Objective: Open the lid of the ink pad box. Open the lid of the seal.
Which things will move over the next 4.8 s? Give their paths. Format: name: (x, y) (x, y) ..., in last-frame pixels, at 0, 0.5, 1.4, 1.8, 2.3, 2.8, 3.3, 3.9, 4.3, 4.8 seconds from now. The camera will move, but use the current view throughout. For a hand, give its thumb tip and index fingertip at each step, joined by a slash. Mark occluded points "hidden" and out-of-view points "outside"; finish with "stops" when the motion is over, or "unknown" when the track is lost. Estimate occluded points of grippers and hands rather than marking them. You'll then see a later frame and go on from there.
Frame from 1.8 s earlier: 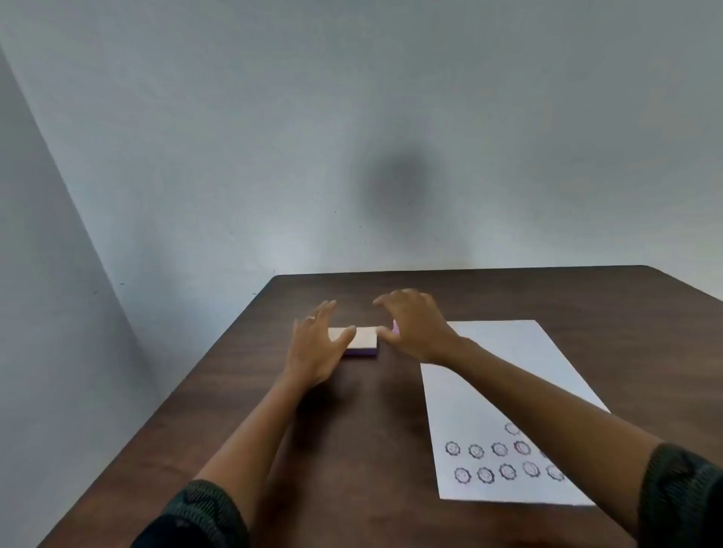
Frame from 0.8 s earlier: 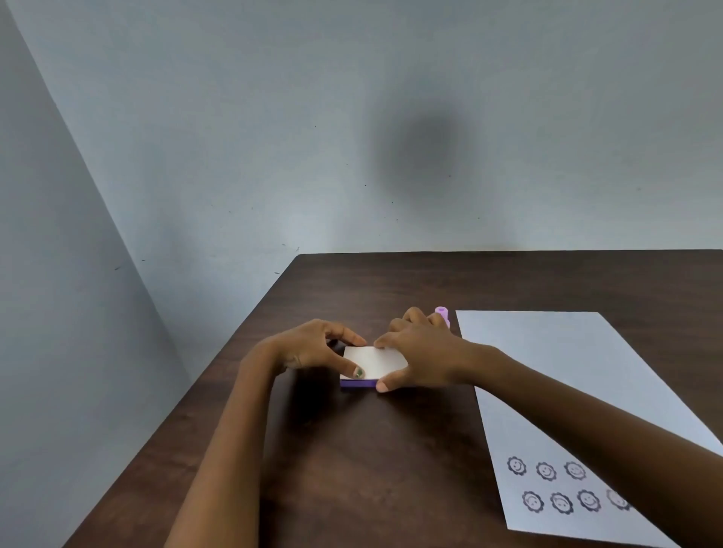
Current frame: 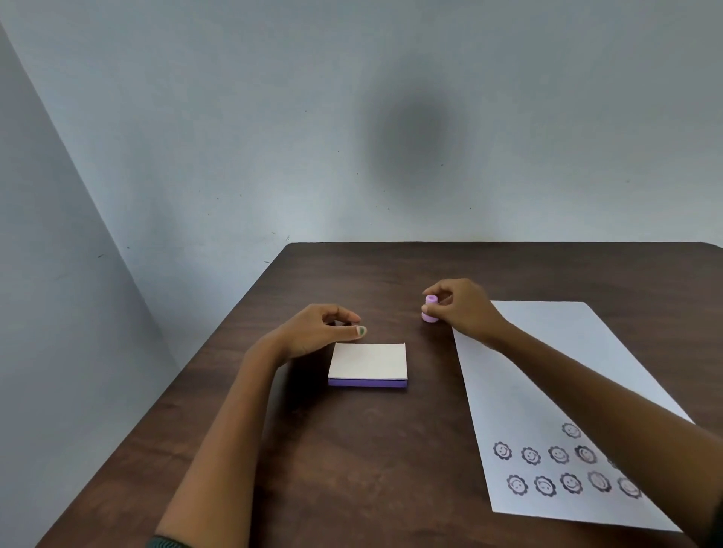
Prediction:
purple ink pad box with white hinged lid: (368, 365) (368, 365) (369, 365) (367, 365) (369, 350) (370, 350) (370, 350) (366, 353) stops
small pink seal stamp: (430, 306) (436, 343) (435, 354) (435, 360) (435, 360) (435, 360) (435, 360) (435, 360) (435, 360) (445, 342)
round pink seal cap with yellow smiley: (429, 319) (433, 357) (435, 367) (436, 371) (436, 371) (436, 371) (436, 371) (436, 371) (436, 371) (435, 353)
left hand: (364, 328)/(362, 322) (353, 362)/(363, 330) (347, 389)/(365, 343) (349, 389)/(364, 340) (349, 382)/(354, 326) (350, 384)/(355, 328) (352, 382)/(359, 335) (351, 381)/(357, 333) (370, 358)/(341, 296) (399, 348)/(381, 292)
right hand: (424, 305)/(425, 297) (428, 344)/(426, 328) (392, 383)/(379, 330) (391, 364)/(384, 333) (398, 303)/(404, 322) (404, 299)/(402, 311) (406, 307)/(396, 300) (399, 310)/(390, 304) (411, 317)/(405, 319) (431, 342)/(432, 327)

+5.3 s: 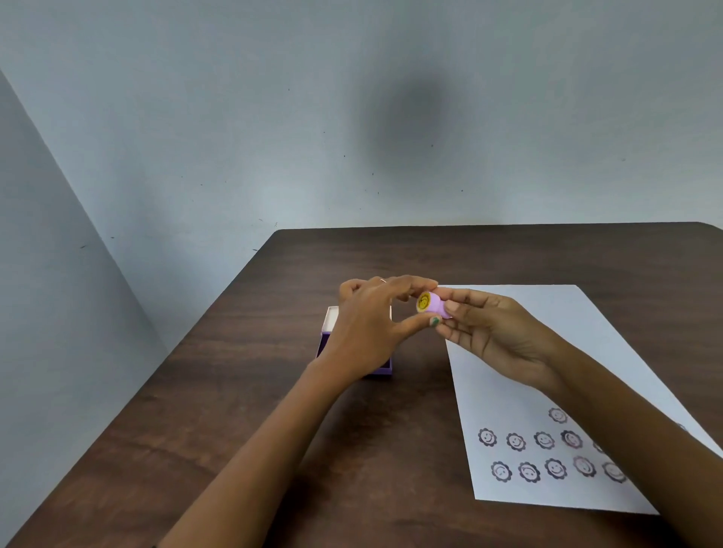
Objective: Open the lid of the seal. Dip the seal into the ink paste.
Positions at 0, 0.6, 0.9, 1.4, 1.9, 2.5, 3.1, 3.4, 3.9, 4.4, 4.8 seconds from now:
purple ink pad box with white hinged lid: (328, 338) (328, 338) (328, 338) (328, 338) (328, 338) (328, 338) (340, 346) (332, 357) (327, 366) (330, 365) (340, 353)
small pink seal stamp: (436, 306) (442, 295) (441, 287) (467, 274) (462, 280) (450, 280) (363, 332) (324, 343) (317, 351) stops
round pink seal cap with yellow smiley: (425, 302) (428, 293) (422, 283) (424, 322) (427, 345) stops
left hand: (437, 309)/(436, 280) (441, 299)/(432, 269) (432, 287)/(421, 268) (438, 321)/(430, 302) (444, 341)/(433, 319) (331, 341)/(327, 308) (324, 375)/(321, 325) (324, 377)/(321, 326) (323, 378)/(322, 328) (324, 380)/(325, 331) (325, 380)/(326, 333)
right hand: (444, 305)/(429, 293) (452, 288)/(434, 288) (451, 291)/(435, 276) (474, 271)/(467, 266) (469, 275)/(463, 268) (459, 278)/(447, 268) (368, 322)/(378, 306) (327, 338)/(329, 325) (323, 348)/(322, 339) (324, 352)/(315, 335) (336, 350)/(320, 336)

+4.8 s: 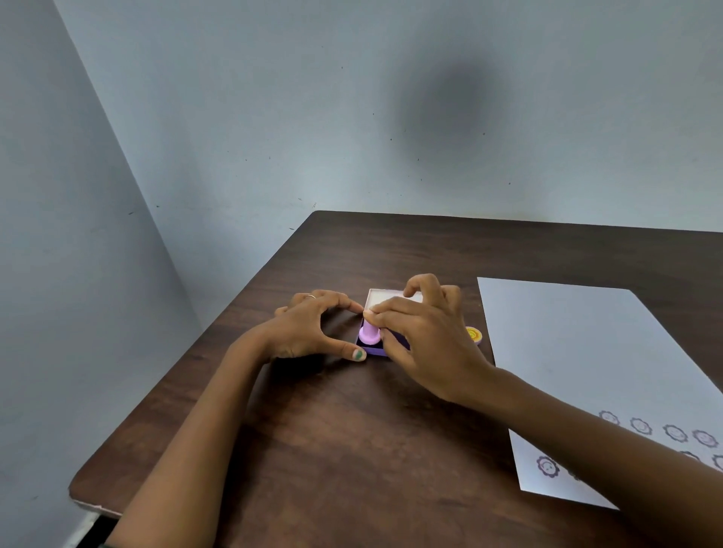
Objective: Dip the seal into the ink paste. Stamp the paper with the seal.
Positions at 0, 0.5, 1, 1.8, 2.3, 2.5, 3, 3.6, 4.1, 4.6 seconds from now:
small pink seal stamp: (371, 330) (370, 330) (371, 331) (368, 331) (369, 329) (385, 307) (433, 288) (596, 289) (614, 357) (598, 400)
left hand: (366, 357)/(370, 311) (367, 358)/(369, 313) (367, 359)/(371, 314) (368, 359)/(369, 314) (367, 360)/(369, 313) (366, 357)/(367, 308) (367, 351)/(362, 303) (455, 329)/(441, 285) (567, 448)/(543, 346) (567, 445)/(542, 346)
right hand: (380, 329)/(365, 314) (402, 334)/(367, 316) (404, 335)/(368, 313) (370, 323)/(365, 314) (371, 327)/(367, 316) (384, 308)/(388, 292) (446, 293)/(433, 286) (618, 291)/(593, 277) (626, 363)/(604, 333) (600, 404)/(578, 372)

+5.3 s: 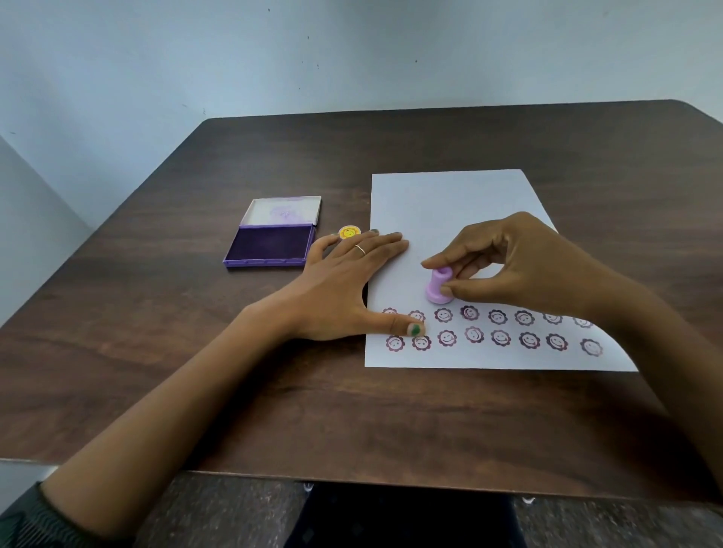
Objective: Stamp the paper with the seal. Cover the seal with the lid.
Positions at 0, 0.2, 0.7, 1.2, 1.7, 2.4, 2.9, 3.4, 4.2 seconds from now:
small pink seal stamp: (439, 286) (439, 287) (439, 289) (441, 292) (440, 293) (440, 291) (440, 293) (457, 225) (506, 184)
left hand: (413, 321)/(410, 236) (414, 322)/(411, 236) (414, 320)/(410, 236) (413, 321)/(410, 237) (413, 321)/(410, 238) (413, 321)/(410, 237) (414, 323)/(411, 237) (414, 322)/(411, 236) (358, 229)/(356, 204)
right hand: (439, 287)/(421, 262) (440, 289)/(422, 263) (436, 292)/(420, 265) (433, 279)/(430, 276) (426, 270)/(430, 275) (435, 272)/(432, 274) (435, 280)/(423, 269) (466, 220)/(455, 198) (531, 166)/(515, 164)

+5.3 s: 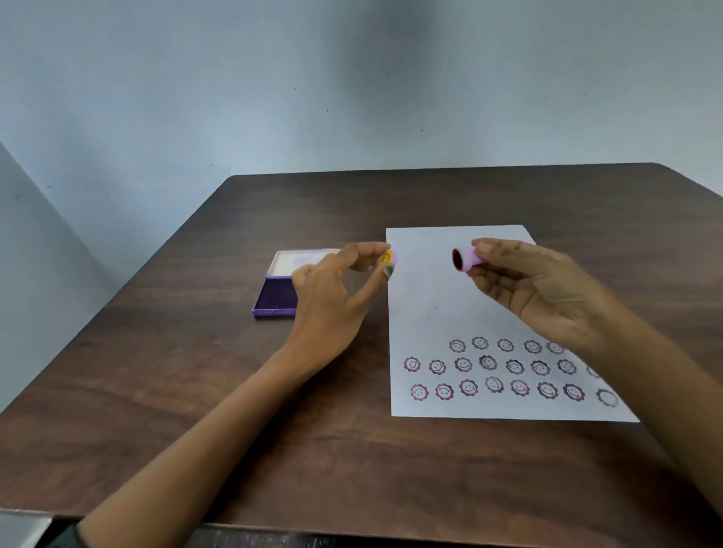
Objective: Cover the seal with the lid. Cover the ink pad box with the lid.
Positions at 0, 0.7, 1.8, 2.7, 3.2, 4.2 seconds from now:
small pink seal stamp: (468, 258) (397, 237) (396, 247) (369, 255) (349, 264) (344, 262)
round pink seal cap with yellow smiley: (387, 259) (377, 249) (381, 250) (367, 264) (352, 275) (354, 274)
left hand: (392, 259)/(393, 243) (377, 244)/(386, 234) (381, 254)/(390, 241) (309, 222)/(316, 215) (294, 228)/(302, 227) (296, 319)/(259, 253)
right hand: (486, 250)/(475, 241) (407, 240)/(416, 213) (403, 253)/(411, 224) (385, 253)/(385, 232) (361, 252)/(357, 238) (334, 241)/(339, 245)

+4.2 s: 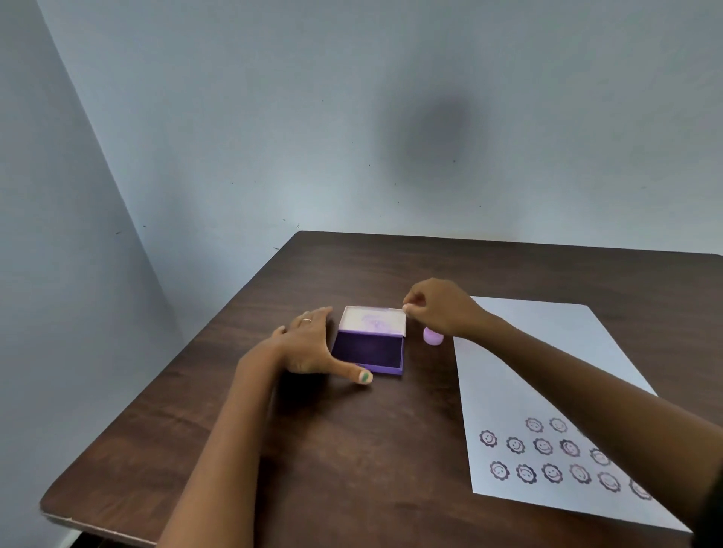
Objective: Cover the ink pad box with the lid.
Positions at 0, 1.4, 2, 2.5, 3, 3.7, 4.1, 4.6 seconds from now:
purple ink pad box with white hinged lid: (371, 339) (363, 339) (358, 350) (351, 355) (358, 356) (368, 351) (370, 350) (385, 345)
left hand: (368, 375)/(331, 306) (366, 372)/(338, 318) (366, 375)/(341, 325) (362, 380)/(351, 327) (354, 360)/(356, 325) (366, 361)/(361, 316) (368, 360)/(365, 318) (376, 358)/(380, 317)
right hand: (405, 303)/(407, 307) (395, 297)/(392, 300) (384, 323)/(370, 323) (383, 363)/(364, 355) (379, 365)/(372, 358) (398, 358)/(386, 350) (396, 357)/(384, 348) (401, 359)/(389, 350)

